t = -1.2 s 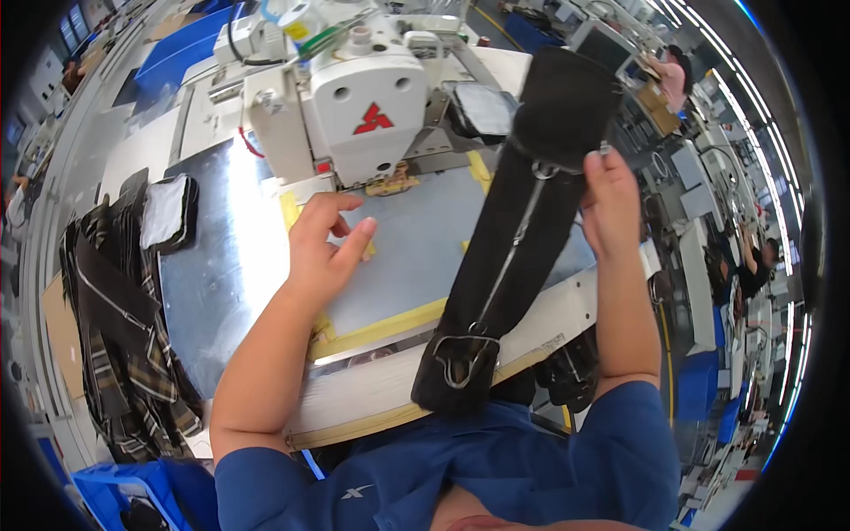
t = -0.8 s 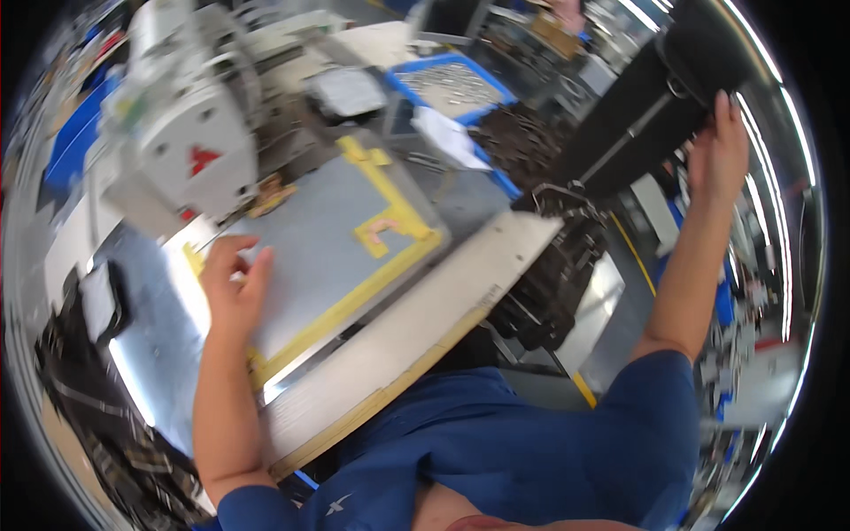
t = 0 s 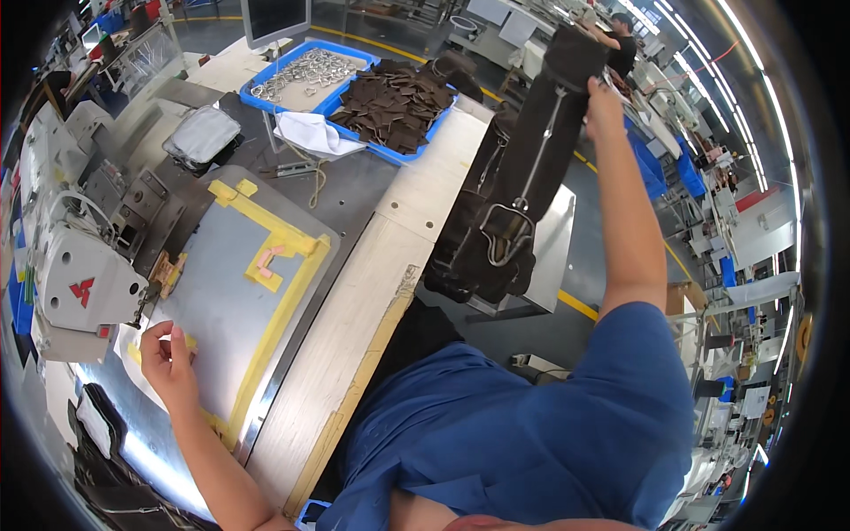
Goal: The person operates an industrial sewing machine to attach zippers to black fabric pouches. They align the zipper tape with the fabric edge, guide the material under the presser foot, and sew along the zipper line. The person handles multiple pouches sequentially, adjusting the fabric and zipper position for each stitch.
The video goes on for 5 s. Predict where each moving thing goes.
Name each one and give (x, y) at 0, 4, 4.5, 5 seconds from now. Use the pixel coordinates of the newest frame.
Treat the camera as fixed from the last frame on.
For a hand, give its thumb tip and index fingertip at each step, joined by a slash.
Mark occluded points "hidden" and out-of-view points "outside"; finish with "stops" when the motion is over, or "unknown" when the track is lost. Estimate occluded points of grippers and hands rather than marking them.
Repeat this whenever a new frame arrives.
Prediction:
black zipper panel with metal rings: (538, 159) (485, 188) stops
left hand: (173, 329)/(171, 326) (199, 334)/(189, 329) stops

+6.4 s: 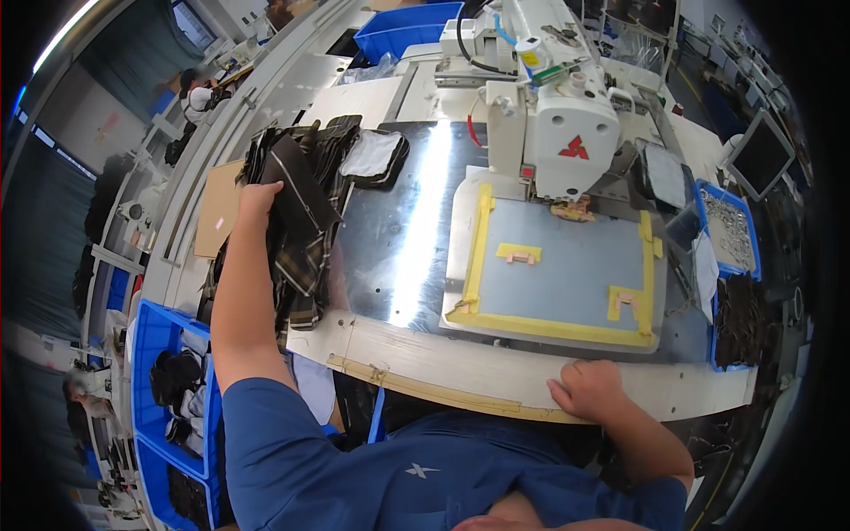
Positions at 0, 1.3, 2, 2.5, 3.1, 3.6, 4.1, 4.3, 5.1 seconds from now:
black zipper panel with plaid lining: (300, 202) (549, 260) (556, 310) (555, 314) (549, 323) (560, 287) (587, 286) (603, 283) (578, 314)
left hand: (279, 178)/(273, 189) (559, 204)/(573, 194) (578, 317)/(591, 289) (580, 315)/(593, 287) (571, 293)/(591, 288) (566, 305)/(581, 297) (554, 303)/(567, 306) (552, 293)/(559, 301) (547, 310)/(560, 315)
right hand: (553, 386)/(573, 387) (533, 389)/(520, 361) (616, 269)/(603, 228) (597, 282)/(590, 245) (587, 276)/(584, 237) (583, 287)/(589, 240) (575, 267)/(579, 234) (597, 256)/(604, 201) (600, 292)/(602, 274)

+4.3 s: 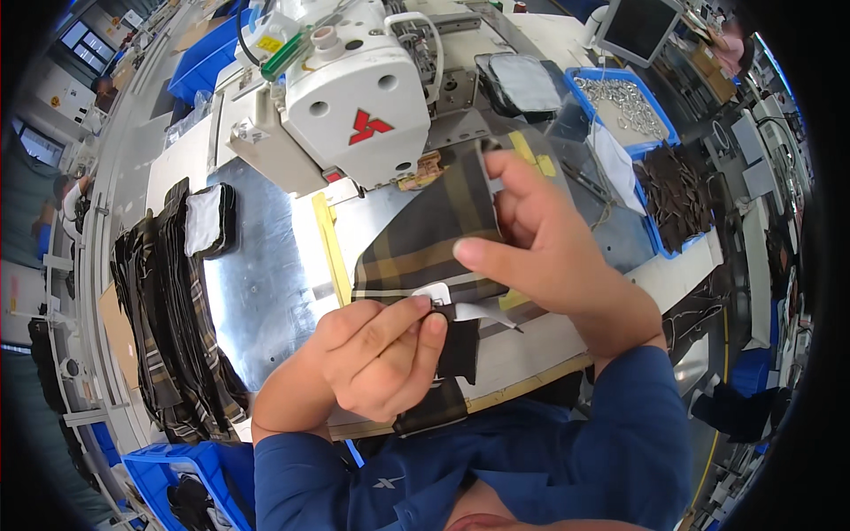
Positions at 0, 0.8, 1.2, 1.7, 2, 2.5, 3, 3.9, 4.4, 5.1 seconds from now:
black zipper panel with plaid lining: (454, 332) (450, 352) (458, 356) (453, 364) (451, 360) (444, 352) (443, 355) (456, 349) (451, 353) (460, 287)
left hand: (422, 313)/(432, 322) (422, 340)/(437, 345) (436, 346)/(440, 362) (420, 343)/(430, 353) (423, 342)/(430, 349) (409, 357)/(405, 327) (407, 337)/(418, 328) (440, 357)/(442, 340) (430, 338)/(438, 328) (454, 266)/(427, 208)
right hand: (453, 252)/(439, 169) (480, 291)/(469, 274) (473, 299)/(472, 287) (481, 324)/(460, 305) (470, 323)/(460, 304) (472, 327)/(477, 323) (465, 336)/(470, 332) (487, 332)/(484, 327) (482, 342)/(475, 332) (440, 194)/(457, 187)

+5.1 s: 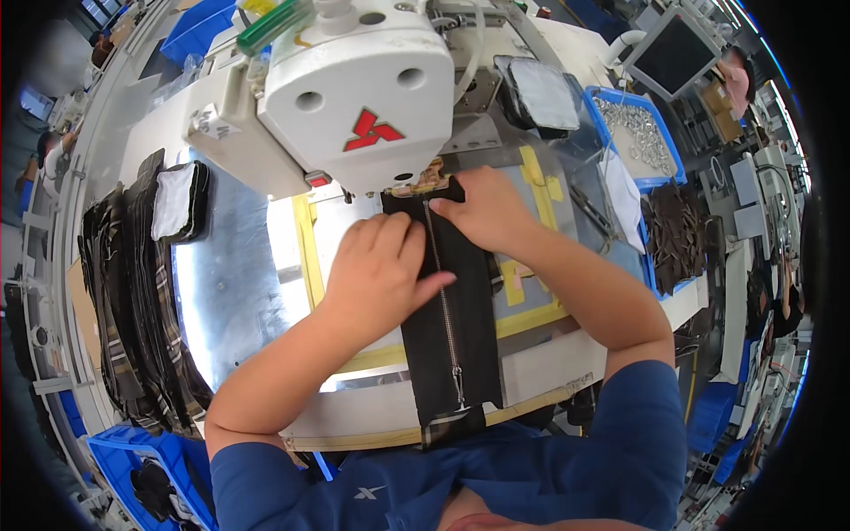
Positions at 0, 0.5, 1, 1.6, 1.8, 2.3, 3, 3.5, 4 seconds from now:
left hand: (442, 285)/(420, 219) (445, 309)/(427, 217) (447, 310)/(430, 221) (438, 310)/(423, 223) (430, 305)/(419, 215) (429, 293)/(421, 214) (436, 291)/(430, 216) (437, 288)/(428, 214) (446, 288)/(435, 217)
right hand: (435, 202)/(454, 197) (446, 202)/(469, 208) (448, 238)/(446, 207) (435, 261)/(436, 223) (507, 225)/(512, 201) (651, 221)/(655, 206) (663, 208)/(659, 197) (657, 207)/(657, 197) (663, 212)/(660, 199)

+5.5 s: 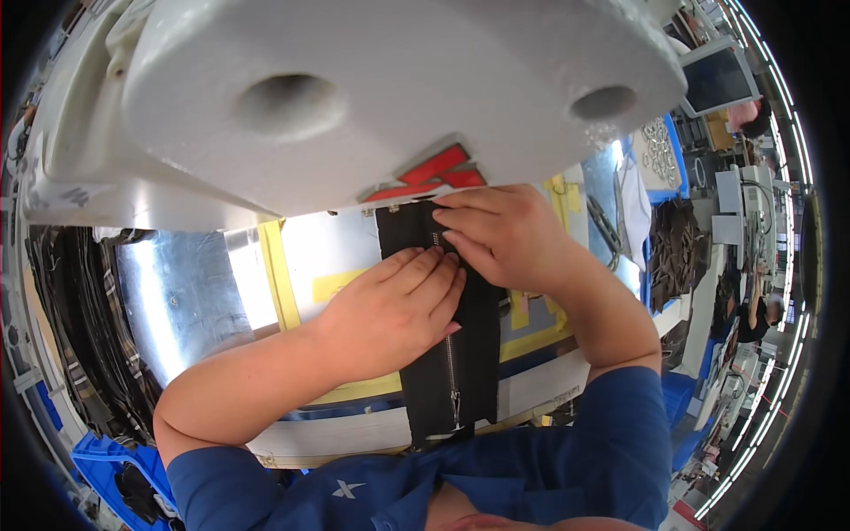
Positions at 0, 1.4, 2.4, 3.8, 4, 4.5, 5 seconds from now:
black zipper panel with plaid lining: (450, 332) (445, 322) (417, 325) (408, 325) (433, 314) (443, 321) (447, 328)
small dark brown tab: (430, 212) (435, 207) (399, 202) (393, 203) (436, 205) (433, 212) (433, 212)
left hand: (449, 323)/(458, 275) (431, 296)/(427, 229) (405, 290)/(392, 216) (402, 302)/(381, 217) (412, 311)/(411, 226) (425, 302)/(427, 243) (434, 310)/(433, 240)
right hand: (451, 234)/(442, 218) (454, 249)/(447, 228) (434, 243)/(427, 226) (429, 249)/(416, 225) (477, 228)/(460, 206) (641, 155)/(646, 153) (501, 214)/(481, 196)

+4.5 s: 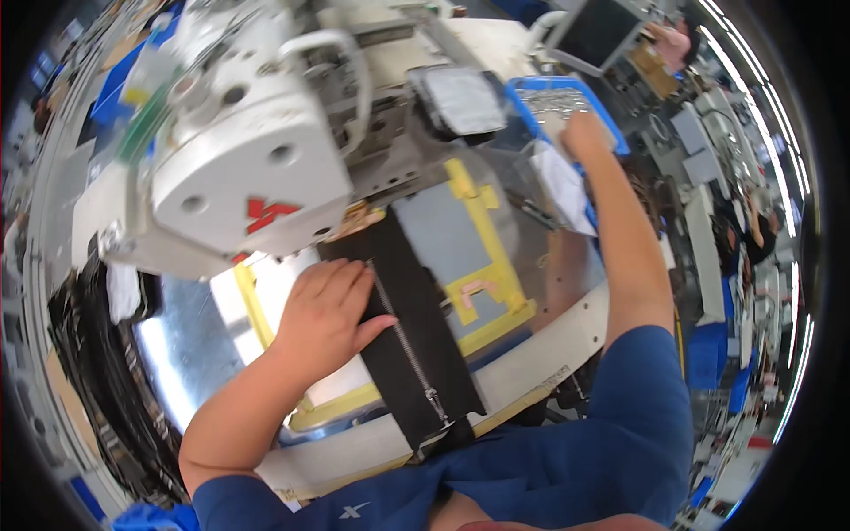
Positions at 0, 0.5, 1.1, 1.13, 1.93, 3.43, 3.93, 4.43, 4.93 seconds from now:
black zipper panel with plaid lining: (401, 335) (405, 339) (403, 335) (403, 335) (403, 334) (379, 336) (381, 342) (376, 345) (379, 350)
silver metal D-ring: hidden (393, 245) (362, 257) (362, 257) (365, 252) (338, 245) (343, 249) hidden hidden
left hand: (384, 323)/(367, 273) (392, 328)/(372, 269) (393, 332)/(368, 267) (393, 332)/(369, 268) (391, 327)/(365, 255) (364, 309)/(330, 257) (365, 310)/(333, 259) (371, 312)/(331, 255) (385, 334)/(330, 257)
right hand: (566, 133)/(572, 129) (413, 231)/(394, 223) (385, 259)/(379, 252) (385, 257)/(380, 250) (396, 262)/(375, 239) (359, 251)/(359, 245) (362, 258)/(364, 251) (362, 280)/(352, 247) (366, 309)/(350, 248)

